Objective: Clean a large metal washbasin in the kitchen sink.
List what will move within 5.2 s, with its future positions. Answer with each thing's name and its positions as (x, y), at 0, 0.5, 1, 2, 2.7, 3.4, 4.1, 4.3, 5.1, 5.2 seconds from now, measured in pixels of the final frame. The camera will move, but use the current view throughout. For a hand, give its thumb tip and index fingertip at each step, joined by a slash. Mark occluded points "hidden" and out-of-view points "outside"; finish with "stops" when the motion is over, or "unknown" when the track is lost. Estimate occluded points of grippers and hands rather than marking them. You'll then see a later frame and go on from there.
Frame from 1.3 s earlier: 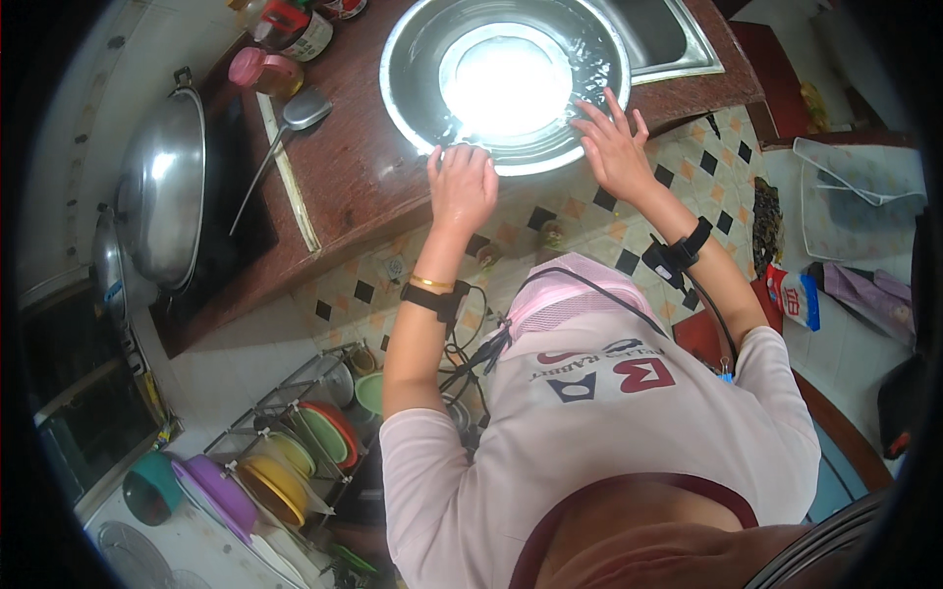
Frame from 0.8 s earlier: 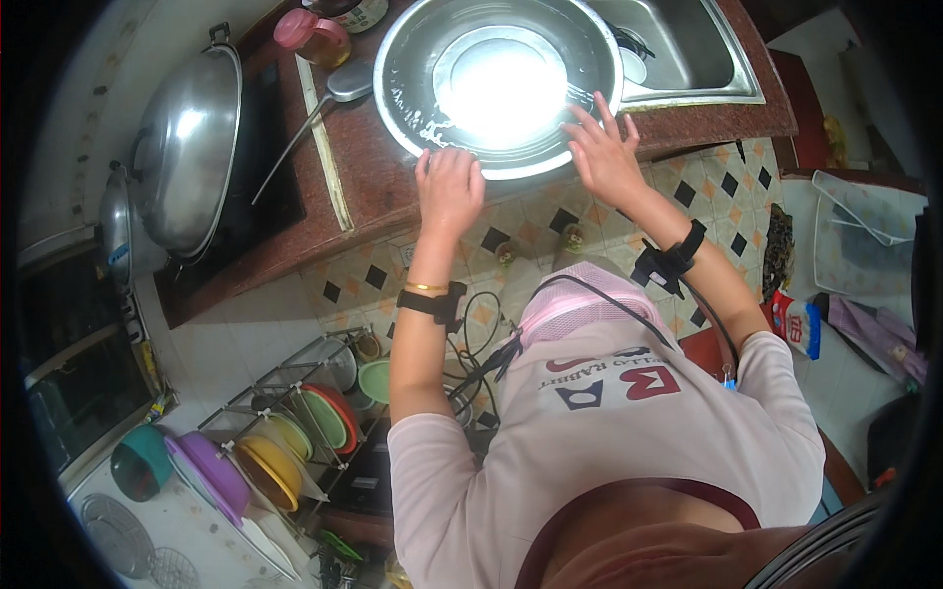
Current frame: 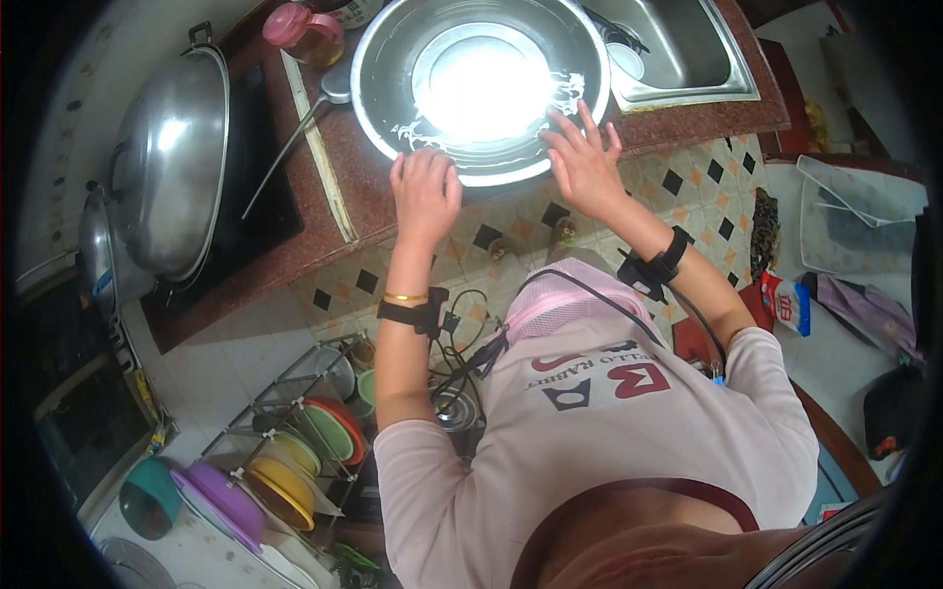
left hand: (451, 169)/(449, 164) (391, 213)/(379, 207) (431, 258)/(423, 265) (482, 404)/(481, 403) (481, 403)/(481, 402) (481, 398)/(482, 399) (484, 398)/(483, 397) (485, 398)/(485, 398) (482, 403)/(483, 404) (480, 404)/(480, 405)
right hand: (554, 156)/(549, 139) (669, 71)/(664, 61) (639, 105)/(625, 112) (510, 325)/(513, 318) (514, 336)/(517, 326) (519, 324)/(524, 314) (527, 319)/(533, 310) (527, 321)/(534, 314) (536, 328)/(548, 320) (530, 325)/(542, 316)

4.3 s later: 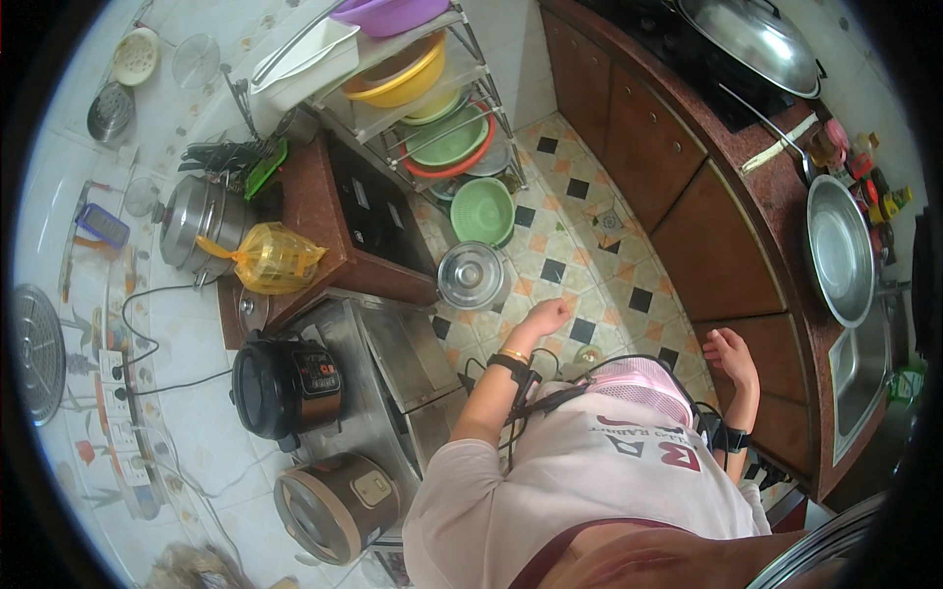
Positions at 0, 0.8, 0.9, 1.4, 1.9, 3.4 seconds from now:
left hand: (570, 315)/(564, 316) (536, 316)/(529, 318) (532, 314)/(525, 315) (490, 360)/(490, 368) (523, 447)/(523, 454) (489, 393)/(490, 397)
right hand: (714, 332)/(708, 339) (706, 342)/(700, 355) (704, 337)/(699, 349) (702, 303)/(700, 314) (631, 259)/(637, 267) (634, 261)/(640, 270)

